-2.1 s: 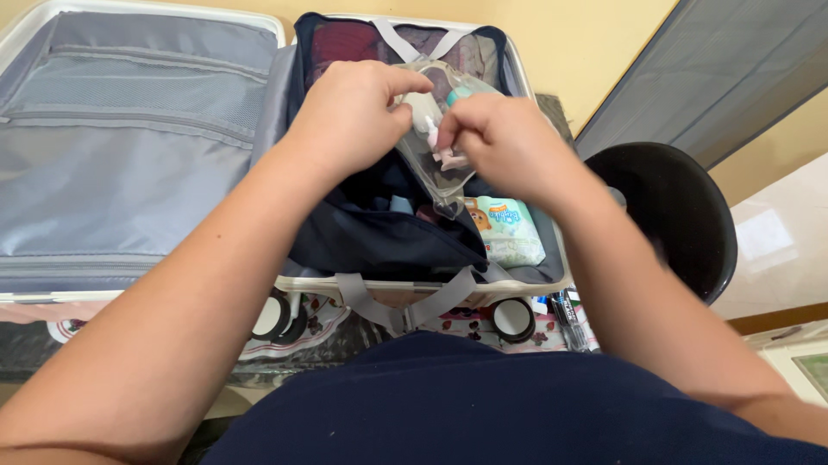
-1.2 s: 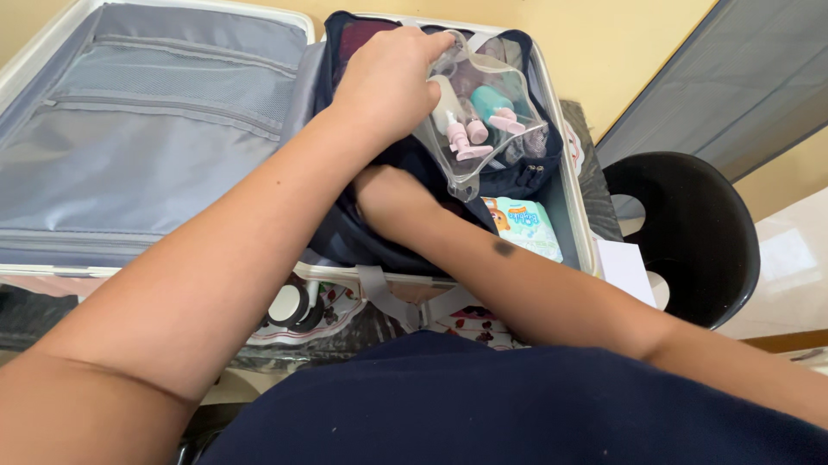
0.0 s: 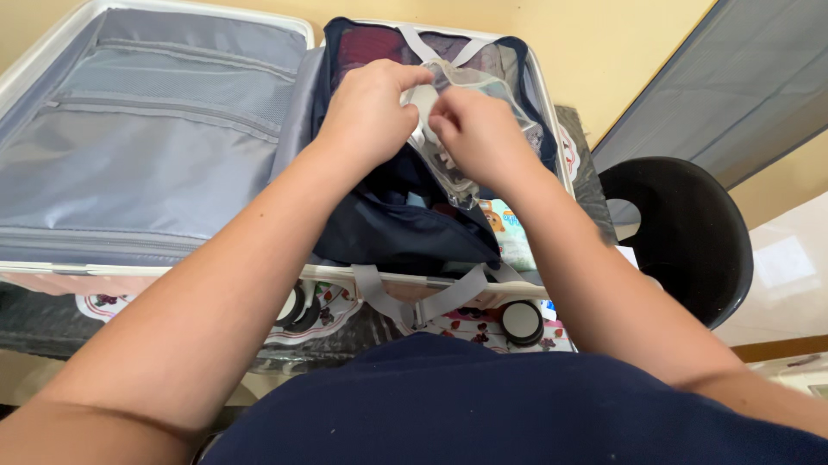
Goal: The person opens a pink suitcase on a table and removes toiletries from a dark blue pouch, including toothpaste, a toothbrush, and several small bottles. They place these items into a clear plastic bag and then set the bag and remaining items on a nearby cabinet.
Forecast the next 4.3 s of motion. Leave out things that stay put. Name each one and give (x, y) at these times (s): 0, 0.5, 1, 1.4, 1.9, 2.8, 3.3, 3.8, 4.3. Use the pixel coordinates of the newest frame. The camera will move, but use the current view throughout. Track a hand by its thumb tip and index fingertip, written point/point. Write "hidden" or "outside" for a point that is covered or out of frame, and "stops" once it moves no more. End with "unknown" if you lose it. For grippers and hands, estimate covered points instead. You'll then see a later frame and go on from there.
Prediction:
clear plastic zip bag: (453, 90) (467, 124) (469, 119) (470, 119) (464, 146) (453, 98) (456, 108) stops
dark blue fabric pouch: (401, 230) (371, 244) (376, 230) (378, 229) (422, 231) stops
blue travel tube: (415, 200) (415, 200) (433, 178) (450, 157) (478, 121) (359, 104) (362, 121) (366, 147) (366, 147)
left hand: (411, 109)/(428, 72) (411, 113)/(427, 70) (403, 112)/(431, 79) (407, 112)/(432, 79) (421, 118)/(440, 77) (408, 137)/(426, 91) (412, 124)/(431, 80) (411, 130)/(437, 91) (411, 130)/(435, 90)
right hand: (435, 131)/(433, 129) (398, 257)/(385, 233) (409, 220)/(385, 206) (416, 213)/(418, 211) (481, 144)/(487, 108) (396, 150)/(389, 142) (453, 192)/(434, 190) (438, 217)/(419, 207) (445, 225)/(454, 209)

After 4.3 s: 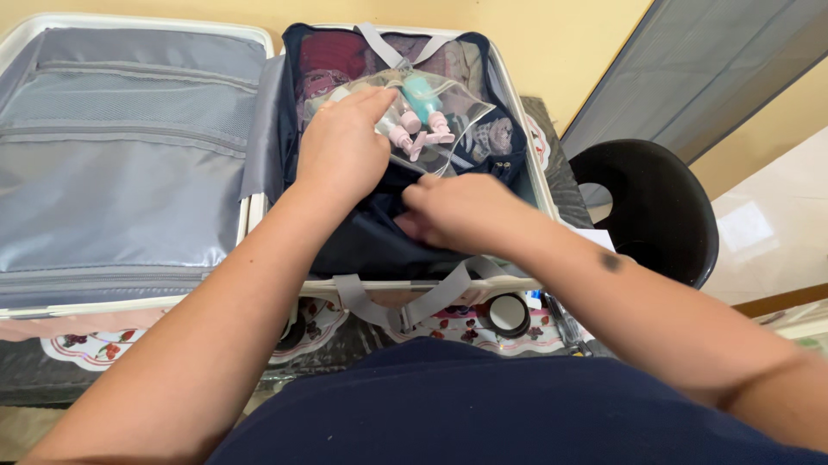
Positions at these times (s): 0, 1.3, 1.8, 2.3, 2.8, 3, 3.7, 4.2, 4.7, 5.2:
clear plastic zip bag: (414, 116) (377, 95) (388, 101) (381, 133) (381, 133) (381, 133) (430, 132) (426, 137) (375, 95) (413, 111)
dark blue fabric pouch: (378, 239) (378, 239) (378, 239) (384, 246) (348, 240) (356, 265) (372, 243) stops
pink travel tube: (411, 225) (325, 104) (326, 110) (329, 123) stops
pink travel tube: hidden hidden hidden hidden hidden hidden (383, 227) (467, 118) (362, 80) (369, 93)
left hand: (373, 134)/(393, 93) (370, 144)/(386, 96) (371, 148)/(387, 112) (367, 238)/(377, 220) (343, 305)/(347, 286) (333, 315)/(342, 300) (412, 153)/(416, 118) (402, 138)/(442, 80) (405, 123)/(439, 84) (423, 136)/(437, 87)
right hand: (415, 227)/(423, 210) (375, 122)/(389, 117) (387, 139)/(390, 128) (409, 226)/(393, 216) (386, 228)/(368, 202) (344, 260)/(319, 239) (413, 235)/(412, 202) (459, 130)/(484, 98) (389, 106)/(392, 92) (361, 230)/(350, 232)

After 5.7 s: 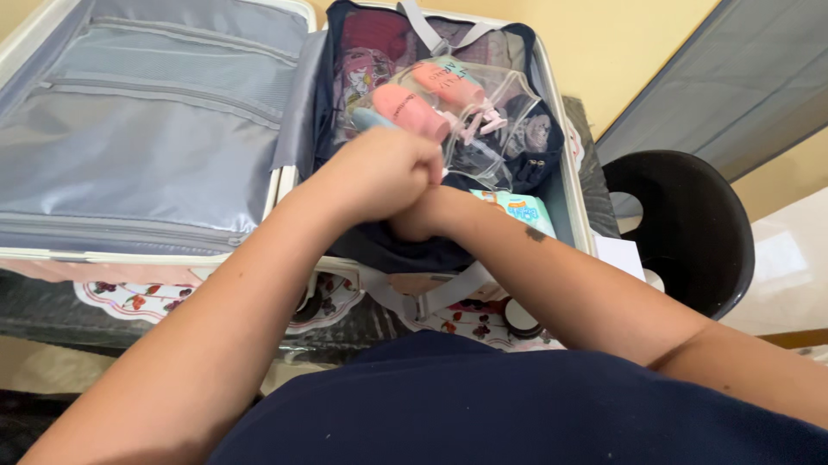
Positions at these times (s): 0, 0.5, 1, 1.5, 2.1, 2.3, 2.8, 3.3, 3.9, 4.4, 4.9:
clear plastic zip bag: (442, 114) (442, 114) (442, 114) (462, 106) (419, 98) (409, 101) (417, 107) (413, 101) (419, 110) stops
dark blue fabric pouch: (395, 243) (401, 216) (394, 237) (440, 227) stops
cream travel tube: hidden hidden (392, 222) (602, 123) (533, 95) (525, 88) (510, 122) (498, 83) (490, 86) (459, 69) (437, 59)
left hand: (418, 172)/(433, 175) (383, 234)/(367, 219) (354, 205)/(375, 173) (453, 156)/(487, 133) (458, 118)/(483, 69) (462, 123)/(485, 69) (459, 129)/(480, 73) (457, 135)/(482, 74) (466, 154)/(487, 96) (475, 136)/(492, 81) (476, 124)/(492, 73)
right hand: (397, 226)/(378, 219) (432, 245)/(430, 235) (411, 234)/(403, 214) (577, 141)/(566, 121) (525, 91)/(562, 93) (530, 80)/(542, 90) (512, 134)/(539, 136) (531, 97)/(514, 117) (521, 99)/(502, 121) (489, 90)/(490, 105) (484, 84)/(483, 80)

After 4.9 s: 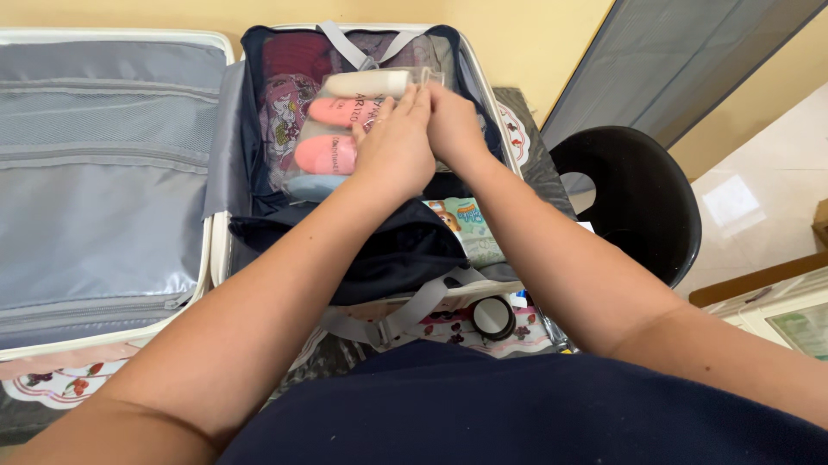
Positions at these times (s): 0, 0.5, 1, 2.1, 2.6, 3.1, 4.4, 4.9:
clear plastic zip bag: (362, 132) (363, 137) (358, 133) (402, 140) (411, 205) stops
small white-capped bottle: hidden hidden hidden (401, 184) (416, 210) (410, 215) (385, 238) (379, 237)
blue travel tube: (313, 186) (313, 186) (308, 204) hidden (366, 236) (347, 236) (302, 274) (310, 274)
pink travel tube: (327, 155) (327, 155) (322, 172) hidden (383, 197) (359, 202) (326, 233) (316, 238)
pink travel tube: (345, 111) (345, 111) (338, 126) hidden hidden (362, 191) (342, 211) hidden
cream travel tube: (366, 84) (366, 84) (355, 89) (407, 79) hidden hidden (439, 146) (437, 143)
left hand: (417, 143)/(422, 90) (443, 173)/(430, 94) (432, 183)/(417, 104) (378, 119)/(382, 87) (398, 151)/(414, 166) (370, 163)/(369, 167) (381, 189)/(355, 175) (405, 185)/(375, 177)
right hand: (418, 100)/(418, 96) (429, 143)/(434, 123) (434, 112)/(441, 89) (454, 48)/(456, 25) (373, 156)/(363, 135) (394, 152)/(395, 133) (487, 154)/(460, 149) (459, 164)/(462, 155)

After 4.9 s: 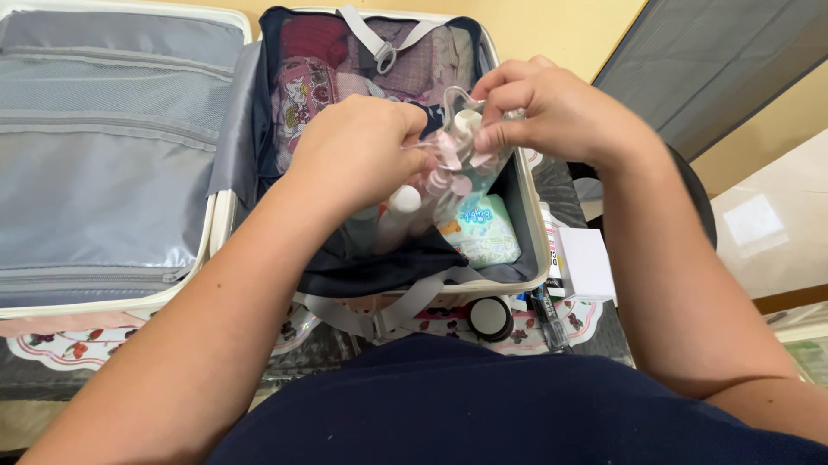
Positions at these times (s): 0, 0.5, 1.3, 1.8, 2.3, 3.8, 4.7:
clear plastic zip bag: (433, 181) (412, 178) (422, 191) (412, 188) (414, 184) (398, 191) (414, 167)
small white-capped bottle: (397, 217) (382, 218) (392, 227) (382, 221) (379, 224) (378, 224) (379, 202)
blue travel tube: (361, 230) (342, 221) (355, 229) (343, 224) (339, 227) (342, 231) (344, 199)
pink travel tube: (389, 188) (372, 196) (382, 201) (383, 189) (388, 185) (380, 182) (393, 158)
left hand: (429, 166)/(399, 156) (405, 166)/(405, 152) (424, 185)/(381, 168) (413, 173)/(374, 167) (400, 173)/(359, 165) (363, 175)/(333, 162) (377, 128)/(355, 119)
right hand: (482, 149)/(486, 140) (452, 116)/(478, 113) (472, 146)/(438, 142) (445, 146)/(447, 143) (485, 161)/(445, 87) (367, 164)/(359, 150) (419, 115)/(403, 121)

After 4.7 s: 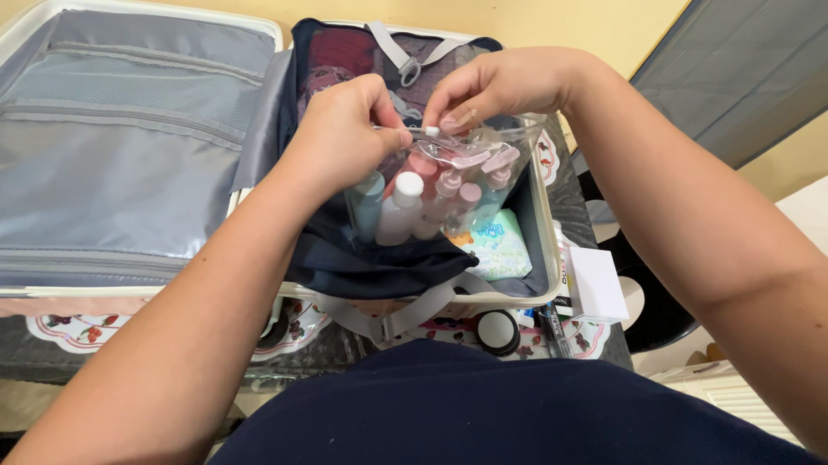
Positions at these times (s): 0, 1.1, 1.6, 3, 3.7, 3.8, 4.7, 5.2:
small white-capped bottle: (401, 209) (397, 206) (391, 217) (385, 219) (384, 220) (384, 221) (377, 218) (372, 207)
blue travel tube: (367, 204) (363, 215) hidden hidden hidden hidden hidden (343, 208)
pink travel tube: (418, 168) (417, 164) hidden hidden hidden hidden hidden (394, 179)
pink travel tube: hidden (455, 149) hidden (446, 152) (447, 154) (446, 155) (442, 159) (437, 169)
left hand: (404, 138)/(384, 129) (400, 125)/(381, 123) (459, 170)/(427, 134) (429, 143)/(421, 136) (436, 136)/(421, 134) (437, 133)/(420, 132) (433, 132)/(410, 132) (439, 147)/(433, 99)
right hand: (446, 128)/(430, 133) (477, 135)/(468, 130) (481, 142)/(470, 113) (449, 134)/(448, 126) (497, 137)/(496, 126) (502, 137)/(501, 127) (495, 143)/(502, 140) (486, 142)/(485, 126)

